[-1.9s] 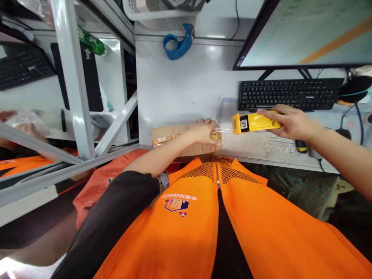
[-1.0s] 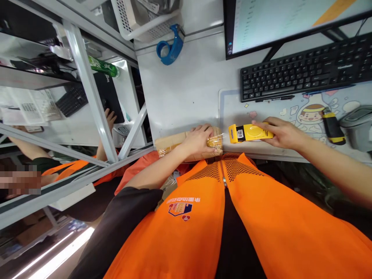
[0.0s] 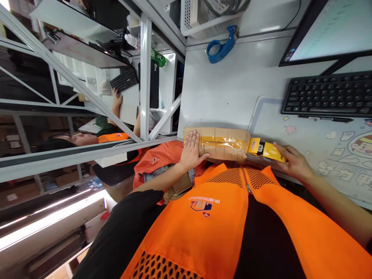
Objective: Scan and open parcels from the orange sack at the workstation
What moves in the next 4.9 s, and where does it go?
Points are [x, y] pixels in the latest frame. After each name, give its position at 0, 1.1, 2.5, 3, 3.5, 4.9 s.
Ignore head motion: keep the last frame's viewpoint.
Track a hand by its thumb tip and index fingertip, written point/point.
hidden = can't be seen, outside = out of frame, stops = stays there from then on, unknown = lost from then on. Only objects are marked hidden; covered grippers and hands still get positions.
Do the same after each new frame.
yellow tape dispenser: [265, 149] [263, 149] [253, 139] hidden hidden [242, 124]
taped brown cardboard parcel: [216, 144] [212, 142] [210, 144] [209, 143] [207, 142] [197, 149]
left hand: [209, 154]/[199, 134] [226, 156]/[237, 140] [219, 145]/[226, 135] [218, 146]/[226, 135] [211, 144]/[219, 131] [196, 150]/[196, 138]
right hand: [274, 159]/[274, 143] [271, 158]/[270, 143] [252, 142]/[254, 139] unknown

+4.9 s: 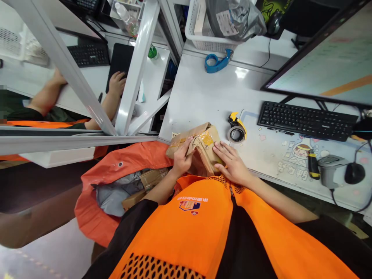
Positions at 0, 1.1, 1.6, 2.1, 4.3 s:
yellow tape dispenser: [236, 129] [236, 129] [236, 129] [236, 129] [187, 71]
taped brown cardboard parcel: [196, 148] [224, 160] [228, 171] [199, 153] [200, 131]
left hand: [194, 149]/[194, 137] [209, 148]/[199, 140] [212, 148]/[206, 145] [181, 155]/[181, 160] [185, 69]/[183, 74]
right hand: [216, 162]/[213, 142] [258, 152]/[252, 135] [232, 160]/[226, 148] [249, 129]/[250, 125] [232, 50]/[249, 31]

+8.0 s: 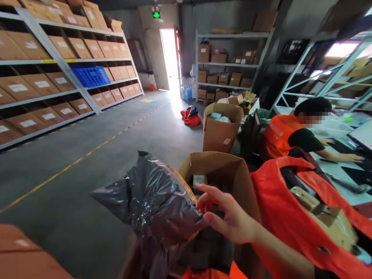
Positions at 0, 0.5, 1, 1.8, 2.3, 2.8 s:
gray plastic mailer bag: hidden [28, 206] [100, 157] [139, 107] [163, 86] [190, 79]
right hand: [206, 220]/[198, 186] [109, 223]/[136, 190] [126, 176]/[145, 165] [148, 122]/[153, 124] [169, 100]/[173, 101] [193, 90]/[195, 93]

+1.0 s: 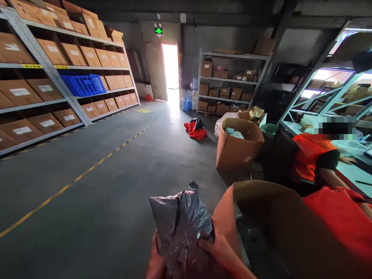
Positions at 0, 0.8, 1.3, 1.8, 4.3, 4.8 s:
gray plastic mailer bag: [183, 229] [174, 148] [186, 117] [206, 106] hidden [228, 106]
left hand: [167, 236]/[158, 226] [168, 151]/[163, 149] unknown
right hand: [197, 242]/[204, 212] [181, 146]/[184, 147] [191, 117]/[193, 118] [208, 105]/[209, 107] [235, 104]/[237, 103] [229, 105]/[231, 106]

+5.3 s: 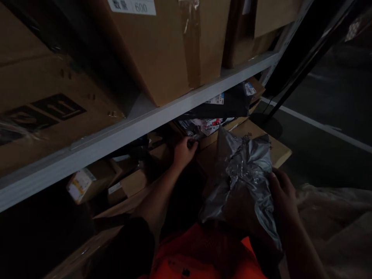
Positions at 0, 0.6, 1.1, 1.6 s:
gray plastic mailer bag: [243, 182] [242, 183] [263, 203] [276, 205]
open cardboard box of parcels: [212, 128] [212, 129] [217, 137] [225, 148]
left hand: [198, 144]/[196, 141] [210, 141]/[209, 140] unknown
right hand: [270, 173]/[268, 170] [253, 180]/[270, 165] [277, 196]/[294, 177] [290, 200]/[303, 183]

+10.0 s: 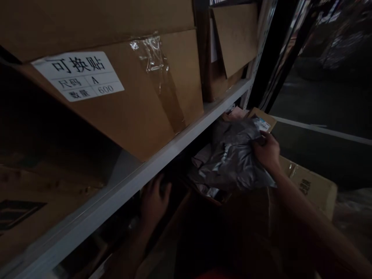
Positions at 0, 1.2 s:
gray plastic mailer bag: [237, 155] [191, 146]
left hand: [174, 187]/[174, 176] [236, 244]/[245, 237]
right hand: [254, 140]/[258, 130] [327, 230]/[328, 225]

